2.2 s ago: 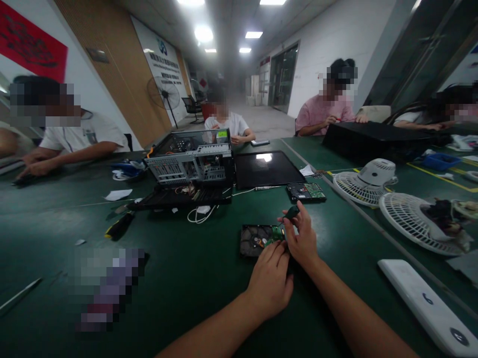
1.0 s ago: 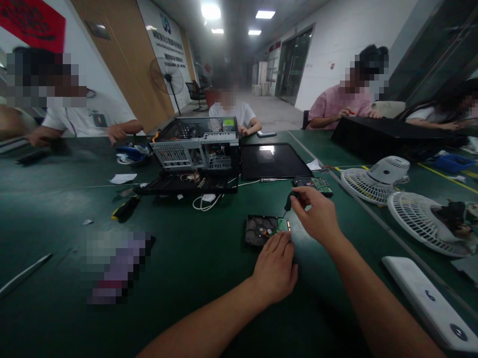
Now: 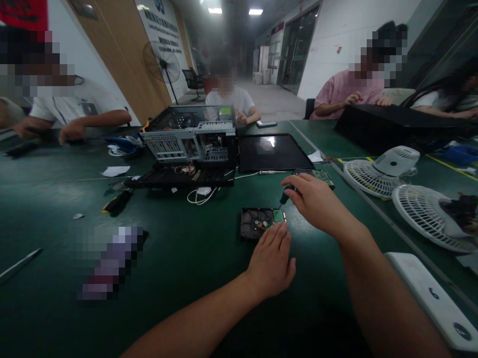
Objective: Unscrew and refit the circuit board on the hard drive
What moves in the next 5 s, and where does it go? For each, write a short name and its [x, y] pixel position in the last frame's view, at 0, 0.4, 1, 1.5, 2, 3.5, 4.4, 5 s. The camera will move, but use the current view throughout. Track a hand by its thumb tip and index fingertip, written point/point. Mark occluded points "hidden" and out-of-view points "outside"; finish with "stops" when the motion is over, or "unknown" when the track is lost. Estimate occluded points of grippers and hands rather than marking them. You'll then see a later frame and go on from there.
right hand: [287, 189]/[281, 186] [282, 187]/[285, 189] [283, 193]/[285, 193] [285, 198]/[281, 192] [285, 195]/[283, 189] [283, 197]/[281, 189] [279, 196]/[278, 187] [275, 194]/[273, 192]

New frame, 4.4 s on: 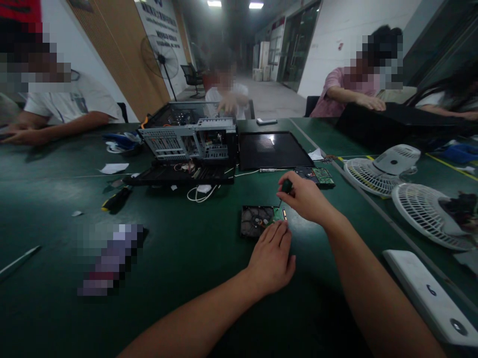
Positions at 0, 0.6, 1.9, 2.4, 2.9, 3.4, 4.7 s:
right hand: [280, 193]/[280, 185] [276, 191]/[275, 189] [282, 186]/[277, 187] [283, 184]/[278, 184] [282, 187]/[276, 187] stops

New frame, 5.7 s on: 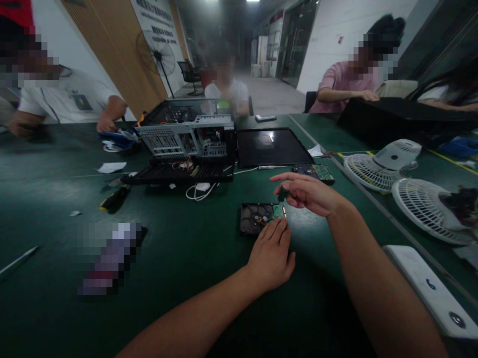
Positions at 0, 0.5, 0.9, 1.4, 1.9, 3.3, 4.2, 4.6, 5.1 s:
right hand: [282, 186]/[272, 180] [283, 183]/[279, 178] [281, 186]/[281, 187] [282, 183]/[276, 183] [283, 183]/[281, 180] [282, 187]/[280, 185] [286, 177]/[280, 177] [286, 179]/[290, 182] [285, 181]/[279, 181]

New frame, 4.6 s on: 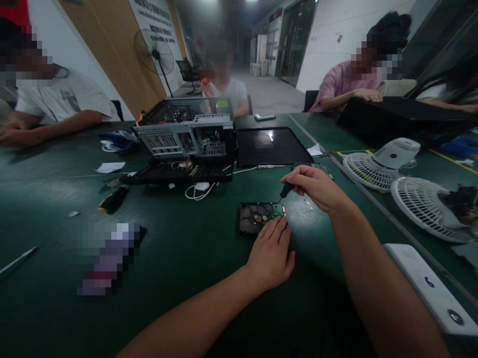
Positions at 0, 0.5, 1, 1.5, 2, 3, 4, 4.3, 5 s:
right hand: [285, 178]/[289, 181] [284, 180]/[278, 180] [282, 180]/[277, 180] [282, 183]/[280, 181] [283, 181]/[278, 180] [281, 182]/[283, 183] [284, 179]/[279, 178] [282, 184]/[280, 183] [282, 181]/[281, 182]

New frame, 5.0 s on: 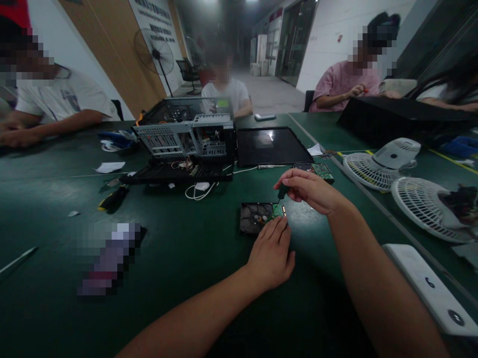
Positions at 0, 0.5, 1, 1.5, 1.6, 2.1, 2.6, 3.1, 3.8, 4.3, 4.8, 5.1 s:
left hand: [295, 251]/[293, 228] [295, 252]/[293, 227] [295, 252]/[293, 228] [295, 253]/[297, 235] [294, 255]/[295, 234] [288, 253]/[286, 230] [288, 252]/[284, 228] stops
right hand: [282, 181]/[281, 182] [283, 180]/[279, 181] [287, 176]/[283, 177] [286, 178]/[286, 178] [287, 180]/[287, 176] [287, 179]/[292, 177] [290, 179]/[284, 175] [284, 177]/[288, 181] [281, 184]/[284, 179] stops

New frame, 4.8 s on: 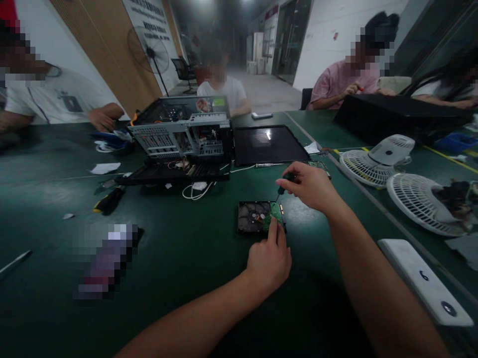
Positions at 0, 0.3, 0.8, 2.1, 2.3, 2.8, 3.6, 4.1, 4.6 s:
right hand: [278, 180]/[284, 178] [279, 181]/[280, 179] [280, 179]/[282, 177] [280, 176]/[282, 176] [283, 177]/[281, 171] [280, 183]/[280, 177] [280, 172]/[274, 179] [278, 176]/[276, 182] [280, 178]/[276, 185]

